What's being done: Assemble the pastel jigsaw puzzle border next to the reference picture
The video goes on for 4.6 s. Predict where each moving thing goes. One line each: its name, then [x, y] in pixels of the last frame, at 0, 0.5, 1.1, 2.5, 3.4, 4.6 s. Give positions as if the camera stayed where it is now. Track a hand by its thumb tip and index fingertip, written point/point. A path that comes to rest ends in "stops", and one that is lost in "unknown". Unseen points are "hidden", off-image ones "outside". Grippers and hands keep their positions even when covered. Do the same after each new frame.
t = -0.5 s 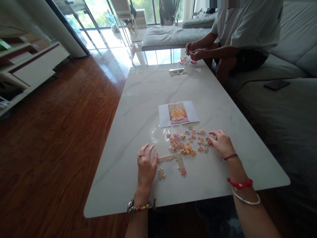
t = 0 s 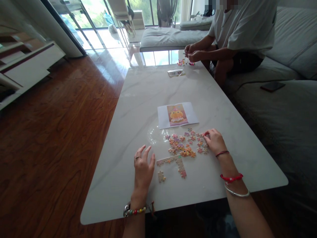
left hand: [153, 154]/[151, 147] [152, 154]/[150, 147] [153, 154]/[152, 146] [166, 158]/[169, 150] [175, 158]/[175, 147] [177, 159]/[177, 147]
right hand: [206, 136]/[205, 136] [205, 135]/[203, 132] [207, 136]/[205, 134] [179, 151]/[178, 152] [187, 147]/[182, 146] [194, 145]/[187, 143]

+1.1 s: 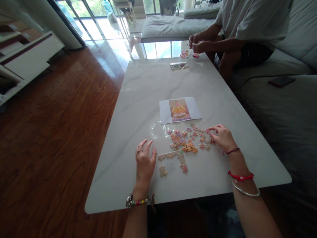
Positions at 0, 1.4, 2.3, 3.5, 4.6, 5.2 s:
left hand: [154, 149]/[153, 141] [167, 153]/[171, 145] [176, 153]/[176, 143] [178, 154]/[178, 143] [176, 148]/[171, 136] [172, 147]/[169, 137]
right hand: [209, 132]/[207, 130] [181, 146]/[180, 147] [189, 143]/[184, 141] [195, 141]/[189, 138] [202, 135]/[199, 133] [214, 142]/[214, 143]

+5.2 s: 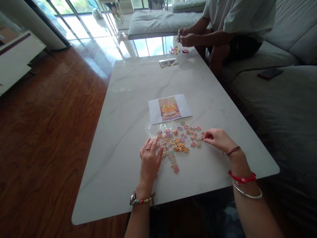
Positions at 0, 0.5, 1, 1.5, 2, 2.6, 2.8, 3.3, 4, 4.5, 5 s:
pink puzzle piece: [203, 137] [192, 143] [188, 144] [176, 170] [175, 170] [174, 172] [177, 172] [176, 171] [174, 169] [174, 167] [175, 165]
left hand: [162, 149]/[158, 138] [158, 147]/[155, 138] [151, 151]/[148, 141] [153, 162]/[153, 152] [172, 174]/[174, 169] [174, 173]/[174, 176] [178, 176]/[177, 178] [171, 169]/[171, 173] stops
right hand: [204, 139]/[205, 140] [193, 146]/[192, 144] [190, 145]/[190, 144] [177, 172]/[178, 170] [177, 174]/[175, 170] [175, 176]/[175, 170] [178, 176]/[178, 172] [180, 174]/[178, 172] [176, 174]/[177, 173] [178, 173]/[179, 173] [178, 169]/[177, 168]

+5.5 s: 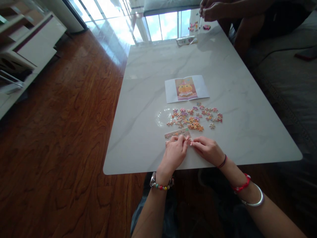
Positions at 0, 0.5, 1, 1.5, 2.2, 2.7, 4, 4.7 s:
pink puzzle piece: [190, 141] [190, 141] [190, 143] [190, 143] [190, 142] [191, 141] [191, 141] [209, 138]
left hand: [188, 141]/[187, 143] [189, 142]/[187, 144] [189, 146]/[189, 148] [188, 146]/[188, 148] [186, 144]/[187, 147] [189, 143]/[190, 146] [186, 145]/[191, 137] [187, 140]/[191, 136]
right hand: [194, 146]/[192, 147] [194, 146]/[191, 149] [194, 148]/[190, 149] [195, 148]/[191, 147] [195, 147]/[194, 148] [196, 146]/[195, 136] [193, 142]/[192, 143] [193, 146]/[189, 145]

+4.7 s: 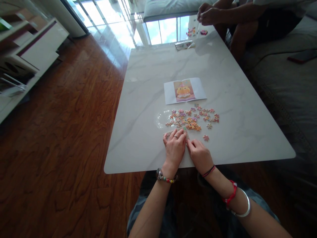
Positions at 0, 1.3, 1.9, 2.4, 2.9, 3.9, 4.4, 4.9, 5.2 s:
pale pastel puzzle piece: hidden hidden hidden hidden [198, 120] [183, 139] [172, 147] [169, 146] [169, 143]
left hand: [185, 139]/[189, 136] [168, 148]/[168, 143] [170, 147]/[169, 146] [169, 147]/[170, 145] [168, 146]/[169, 145] [167, 144]/[169, 144] [165, 143]/[168, 144] [164, 142]/[167, 144] [164, 140]/[167, 140]
right hand: [190, 145]/[187, 144] [197, 126]/[193, 122] [197, 126]/[195, 125] [207, 123]/[204, 125] [199, 122]/[197, 119] [182, 140]/[181, 138] [171, 151]/[172, 149] [170, 150]/[171, 150] [168, 146]/[170, 146]

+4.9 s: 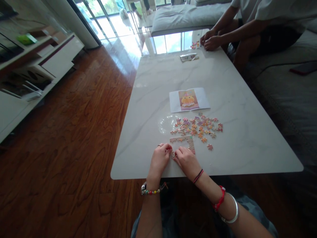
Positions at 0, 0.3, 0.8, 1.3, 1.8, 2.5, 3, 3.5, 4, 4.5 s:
right hand: [175, 157]/[176, 157] [173, 154]/[175, 154] [175, 152]/[176, 153] [176, 153]/[176, 153] [175, 152]/[176, 153] [177, 153]/[177, 156] [177, 153]/[177, 154] [178, 153]/[178, 153] [176, 152]/[178, 156] [182, 150]/[179, 148]

